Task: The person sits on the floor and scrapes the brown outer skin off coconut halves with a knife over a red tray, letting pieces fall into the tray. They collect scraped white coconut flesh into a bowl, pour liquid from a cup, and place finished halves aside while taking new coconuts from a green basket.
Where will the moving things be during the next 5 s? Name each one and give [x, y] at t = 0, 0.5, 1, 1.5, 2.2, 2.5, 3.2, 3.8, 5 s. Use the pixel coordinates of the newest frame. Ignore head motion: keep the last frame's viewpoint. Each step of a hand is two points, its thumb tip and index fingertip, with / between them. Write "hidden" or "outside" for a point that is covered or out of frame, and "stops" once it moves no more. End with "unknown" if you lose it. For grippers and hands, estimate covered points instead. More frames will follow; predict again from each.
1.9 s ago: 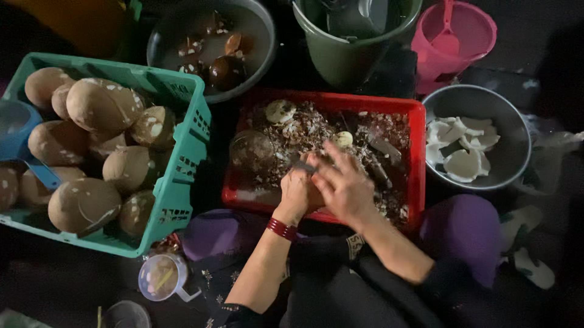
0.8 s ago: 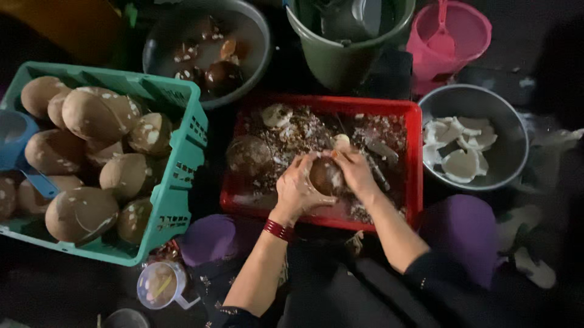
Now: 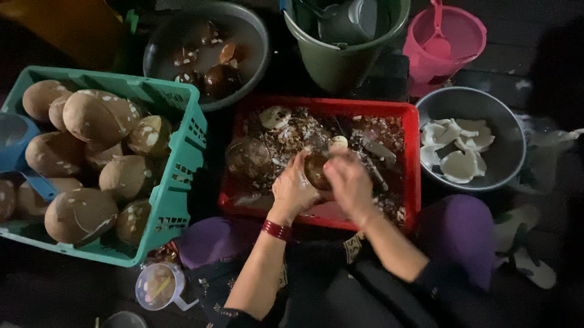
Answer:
shelled coconut with partly white flesh: [318, 170] [311, 181] [313, 183] [310, 180] [326, 174] [324, 175] [326, 171] [325, 177] [321, 177]
small dark scraping knife: [319, 153] [295, 174] [305, 166] [297, 175] [317, 157] [326, 151] hidden hidden [317, 155]
left hand: [332, 186]/[305, 153] [321, 175]/[312, 146] [334, 188]/[318, 158] [325, 177]/[319, 152] [334, 197]/[317, 155] [334, 200]/[316, 157] [334, 198]/[310, 147] [339, 201]/[316, 152] [334, 196]/[314, 158]
right hand: [331, 166]/[327, 170] [321, 186]/[318, 171] [320, 184]/[319, 173] [323, 174]/[325, 171] [331, 149]/[324, 153] [329, 165]/[326, 167] [334, 150]/[324, 152] [334, 152]/[327, 153] [324, 165]/[323, 167]

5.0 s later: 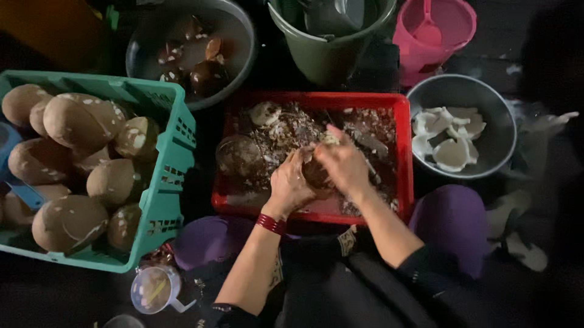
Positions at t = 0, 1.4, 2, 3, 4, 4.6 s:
small dark scraping knife: [310, 149] [321, 137] [324, 140] hidden [317, 136] [330, 131]
left hand: [328, 190]/[307, 152] [327, 194]/[307, 151] [328, 197]/[309, 150] [327, 188]/[308, 152] [317, 184]/[297, 147] [319, 193]/[302, 149]
right hand: [317, 159]/[317, 162] [330, 147]/[321, 149] [324, 145]/[320, 150] [326, 155]/[319, 149] [322, 156]/[320, 145] [337, 148]/[327, 146]

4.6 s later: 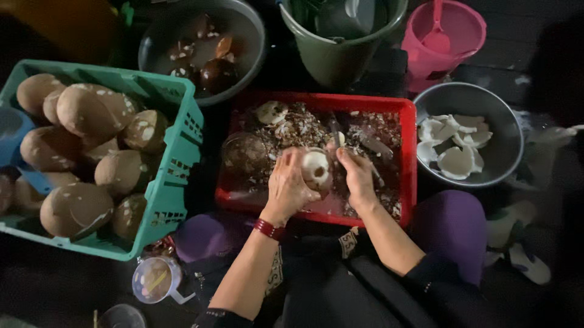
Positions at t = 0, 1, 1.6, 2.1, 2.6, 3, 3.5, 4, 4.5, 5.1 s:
small dark scraping knife: [335, 133] [330, 139] [338, 131] [315, 156] [296, 164] [299, 161] [304, 157] [312, 151] [316, 141] [327, 140]
left hand: [321, 193]/[306, 149] [334, 189]/[306, 149] [309, 186]/[320, 152] [334, 191]/[307, 149] [311, 164]/[309, 144] [330, 180]/[311, 142] [330, 174]/[306, 141] [329, 183]/[309, 150] stops
right hand: [341, 150]/[331, 148] [330, 156]/[327, 153] [338, 147]/[333, 150] [326, 164]/[321, 160] [320, 171]/[320, 171] [317, 168]/[320, 166] [322, 166]/[320, 164] [320, 160]/[316, 152] [326, 152]/[322, 155] [331, 144]/[322, 148]

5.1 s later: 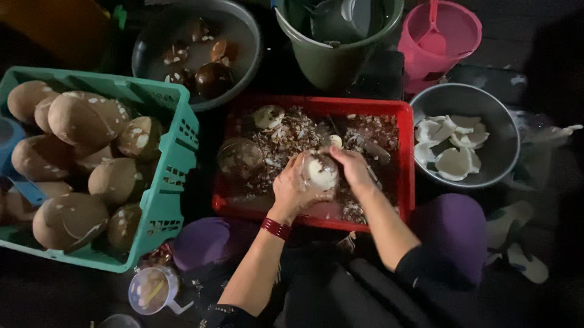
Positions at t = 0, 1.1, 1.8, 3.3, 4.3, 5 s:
small dark scraping knife: [325, 144] [341, 136] [325, 143] [325, 143] [323, 141] [312, 158]
left hand: [331, 189]/[307, 152] [339, 195]/[313, 152] [328, 194]/[313, 158] [326, 202]/[316, 152] [322, 196]/[316, 152] [331, 189]/[302, 150]
right hand: [329, 148]/[320, 152] [342, 150]/[335, 150] [330, 156]/[326, 159] [333, 152]/[324, 157] [332, 149]/[325, 151] [321, 165]/[318, 160]

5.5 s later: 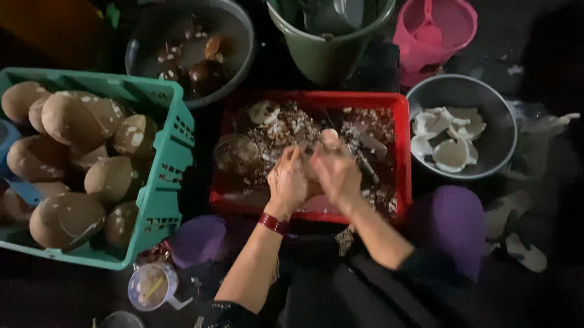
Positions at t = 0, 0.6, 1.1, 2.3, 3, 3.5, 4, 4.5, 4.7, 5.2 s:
small dark scraping knife: [308, 150] [320, 139] hidden [303, 157] [314, 144] [321, 134] [322, 141] [318, 134] [298, 156] [312, 145]
left hand: [304, 169]/[303, 143] [324, 185]/[302, 150] [327, 191]/[302, 149] [322, 168]/[308, 146] [329, 194]/[312, 147] [326, 190]/[305, 148] [326, 191]/[311, 147] [327, 185]/[308, 148] [317, 165]/[308, 139] [332, 185]/[304, 140]
right hand: [321, 155]/[324, 163] [324, 142]/[317, 146] [321, 146]/[314, 154] [317, 167]/[319, 162] [336, 147]/[326, 148] [322, 142]/[309, 148] [331, 140]/[322, 144] [320, 143]/[311, 148] [314, 162]/[318, 155] [335, 144]/[325, 144]

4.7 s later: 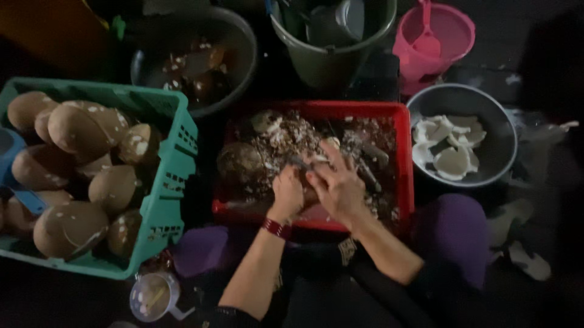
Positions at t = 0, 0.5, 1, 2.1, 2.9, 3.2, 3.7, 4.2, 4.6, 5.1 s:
shelled coconut with partly white flesh: [308, 181] [316, 173] stops
small dark scraping knife: [300, 164] [314, 152] [326, 142] [327, 138] [325, 137] [324, 138] stops
left hand: [319, 172]/[309, 147] [334, 193]/[306, 148] stops
right hand: [316, 170]/[320, 163] [337, 151]/[327, 151] [332, 150]/[324, 150] [331, 150]/[322, 152] [330, 150]/[321, 154] [330, 150]/[320, 154] [329, 150]/[320, 154] [330, 150]/[320, 156] [330, 149]/[326, 150] [329, 146]/[320, 155]

